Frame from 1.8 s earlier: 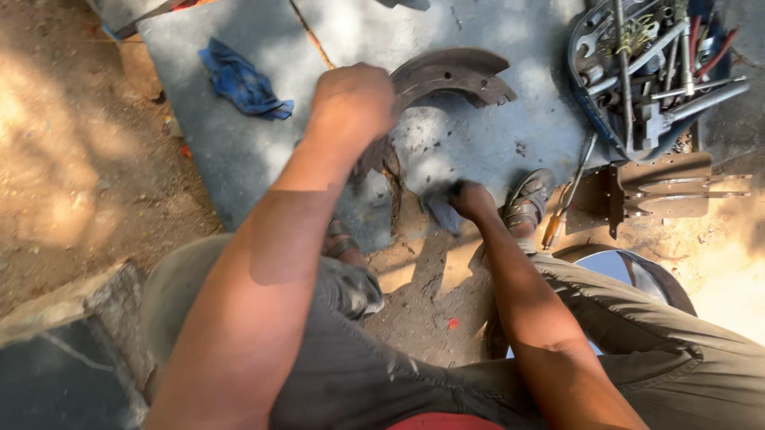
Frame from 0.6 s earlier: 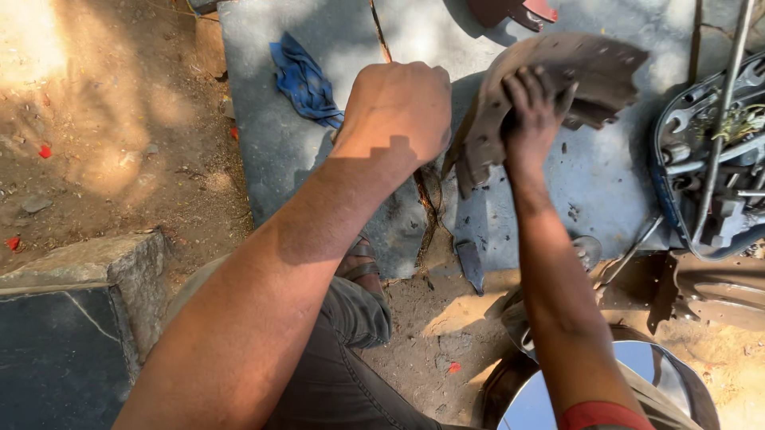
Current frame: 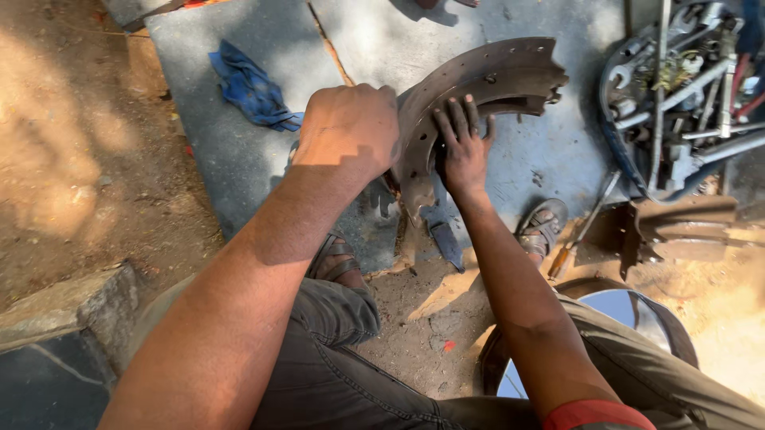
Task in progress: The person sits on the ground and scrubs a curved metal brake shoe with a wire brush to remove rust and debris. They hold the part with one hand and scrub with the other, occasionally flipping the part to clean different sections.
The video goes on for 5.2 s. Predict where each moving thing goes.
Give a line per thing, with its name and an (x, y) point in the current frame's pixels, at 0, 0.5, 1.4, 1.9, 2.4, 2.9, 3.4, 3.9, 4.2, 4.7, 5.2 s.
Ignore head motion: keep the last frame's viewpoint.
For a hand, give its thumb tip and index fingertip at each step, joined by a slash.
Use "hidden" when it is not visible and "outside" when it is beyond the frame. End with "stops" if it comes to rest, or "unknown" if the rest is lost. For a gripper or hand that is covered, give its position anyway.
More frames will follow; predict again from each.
curved rusty brake shoe: (452, 86) (472, 132) (469, 139) (472, 126) (436, 165) (472, 245) (472, 245) (472, 245) (472, 245) (472, 245) (452, 177)
flat metal scraper plate: (446, 244) (446, 244) (457, 236) (472, 245) (489, 236) (502, 226) (479, 245) (573, 247) (555, 231) (537, 220) (535, 222)
left hand: (380, 128)/(375, 119) (393, 182)/(384, 174) (411, 141)/(377, 133) (427, 206)/(411, 191) (360, 205)/(348, 194) (312, 147)/(277, 158) (413, 212)/(404, 180) (433, 243)/(412, 215) (427, 250)/(406, 223) (430, 232)/(413, 197) (391, 189)/(360, 184)
right hand: (440, 140)/(435, 111) (472, 183)/(468, 138) (459, 249)/(459, 252) (475, 253)/(480, 253) (486, 238)/(492, 241) (502, 229)/(505, 224) (473, 239)/(479, 233) (604, 255)/(599, 246) (586, 238)/(583, 230) (566, 231)/(563, 223) (541, 230)/(559, 213)

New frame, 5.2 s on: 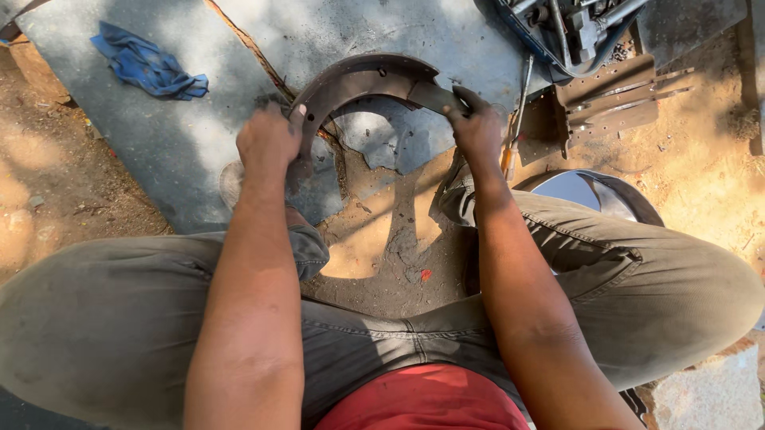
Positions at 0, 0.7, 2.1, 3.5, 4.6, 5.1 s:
flat metal scraper plate: (439, 100) (445, 103) (420, 93) (443, 105) (463, 112) (459, 109)
left hand: (303, 107)/(276, 115) (301, 87)/(284, 104) stops
right hand: (446, 107)/(457, 87) (451, 114)/(453, 94) (441, 99)/(437, 87) (463, 105)/(455, 104) (480, 113)/(476, 112) (488, 109)/(478, 111)

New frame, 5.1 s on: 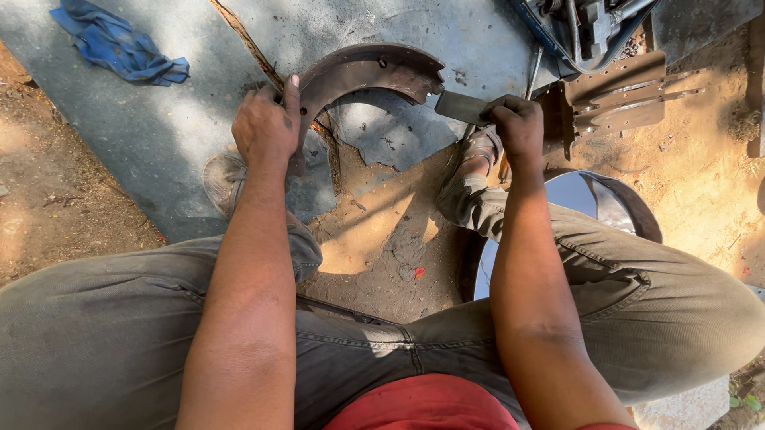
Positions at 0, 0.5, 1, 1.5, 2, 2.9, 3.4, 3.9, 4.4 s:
flat metal scraper plate: (465, 109) (458, 104) (454, 107) (445, 105) (442, 107) (423, 85) (414, 87) (422, 80) (415, 90)
right hand: (496, 111)/(485, 112) (488, 106)/(476, 108) (486, 110)/(475, 112) (479, 110)/(466, 113) (472, 110)/(462, 114) (446, 95)/(437, 91) (433, 86)/(427, 83) (440, 86)/(440, 72) (429, 93)/(433, 81)

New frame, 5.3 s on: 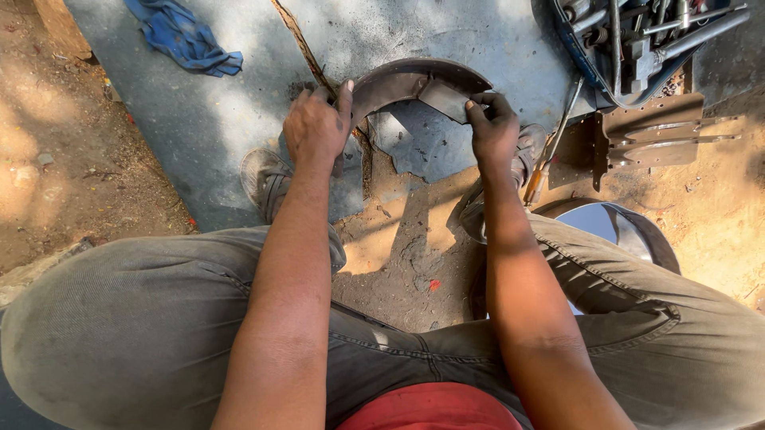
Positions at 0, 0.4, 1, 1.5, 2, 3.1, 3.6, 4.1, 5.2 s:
curved rusty brake shoe: (400, 81) (398, 75) (398, 76) (398, 75) (395, 75) (387, 79) (388, 78) (391, 69) (392, 76)
flat metal scraper plate: (449, 99) (438, 90) (448, 91) (421, 97) (436, 96) (425, 90) (416, 88) (418, 85) (436, 76)
right hand: (467, 100)/(469, 95) (455, 95)/(460, 92) (465, 84)/(471, 81) (441, 92)/(444, 90) (452, 90)/(456, 86) (445, 80)/(448, 83) (436, 80)/(442, 78) (441, 76)/(442, 77) (430, 84)/(441, 62)

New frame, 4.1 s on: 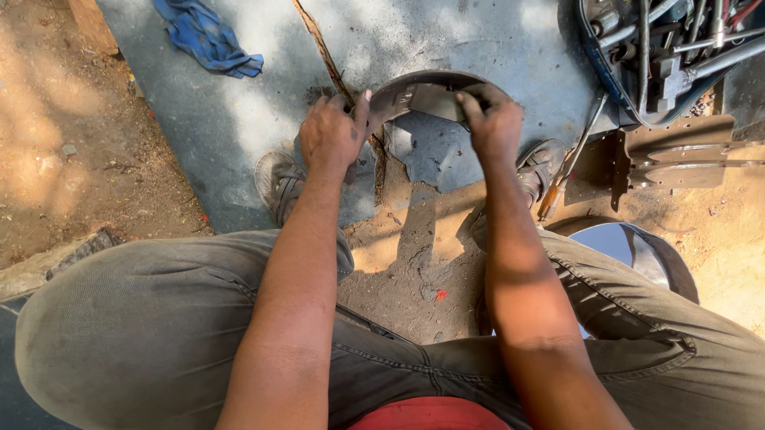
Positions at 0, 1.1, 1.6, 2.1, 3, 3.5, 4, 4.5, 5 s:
flat metal scraper plate: (440, 103) (458, 95) (466, 107) (465, 110) (447, 109) (433, 114) (424, 113) (418, 105) (416, 107)
left hand: (366, 97)/(338, 105) (362, 96)/(336, 105) (366, 95)/(337, 101) (365, 99)/(339, 123) (366, 99)/(338, 109) (369, 99)/(344, 121) (367, 95)/(340, 102) stops
right hand: (463, 95)/(465, 96) (452, 102)/(465, 82) (457, 106)/(455, 112) (449, 112)/(447, 122) (431, 114)/(427, 124) (421, 115)/(419, 114) (418, 112)/(419, 114) (416, 104)/(416, 105) (405, 110)/(407, 114)

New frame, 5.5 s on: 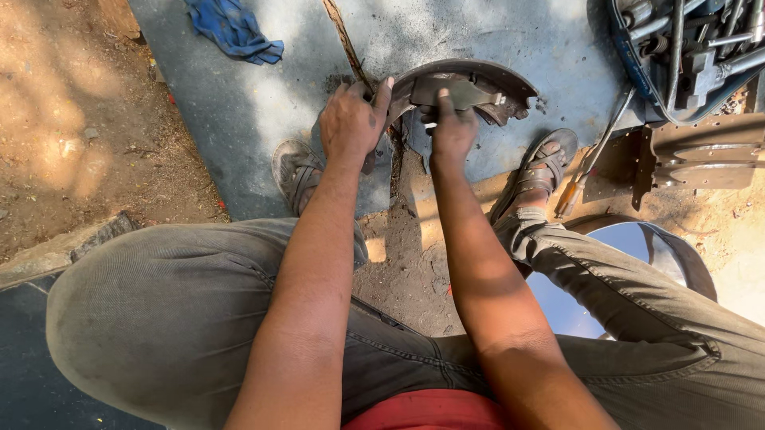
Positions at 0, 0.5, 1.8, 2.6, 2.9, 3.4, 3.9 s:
flat metal scraper plate: (452, 93) (452, 91) (452, 106) (433, 108) (458, 105) (454, 101) (457, 87)
right hand: (438, 96)/(436, 103) (437, 89)/(433, 93) (453, 101)/(453, 101) (437, 105)/(435, 102) (456, 103)/(458, 100) (454, 99)/(453, 101) (442, 88)/(440, 92)

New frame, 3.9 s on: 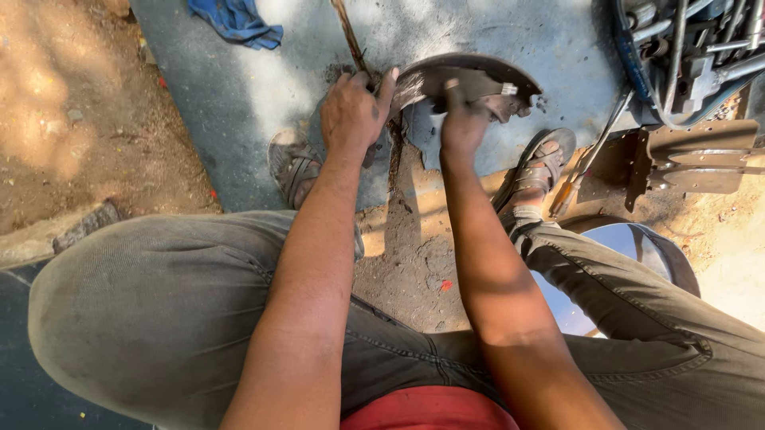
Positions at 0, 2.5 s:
curved rusty brake shoe: (442, 67) (421, 111)
flat metal scraper plate: (461, 86) (420, 122)
left hand: (392, 78)/(364, 88) (385, 69)/(375, 68)
right hand: (447, 86)/(444, 91) (409, 129)/(409, 125)

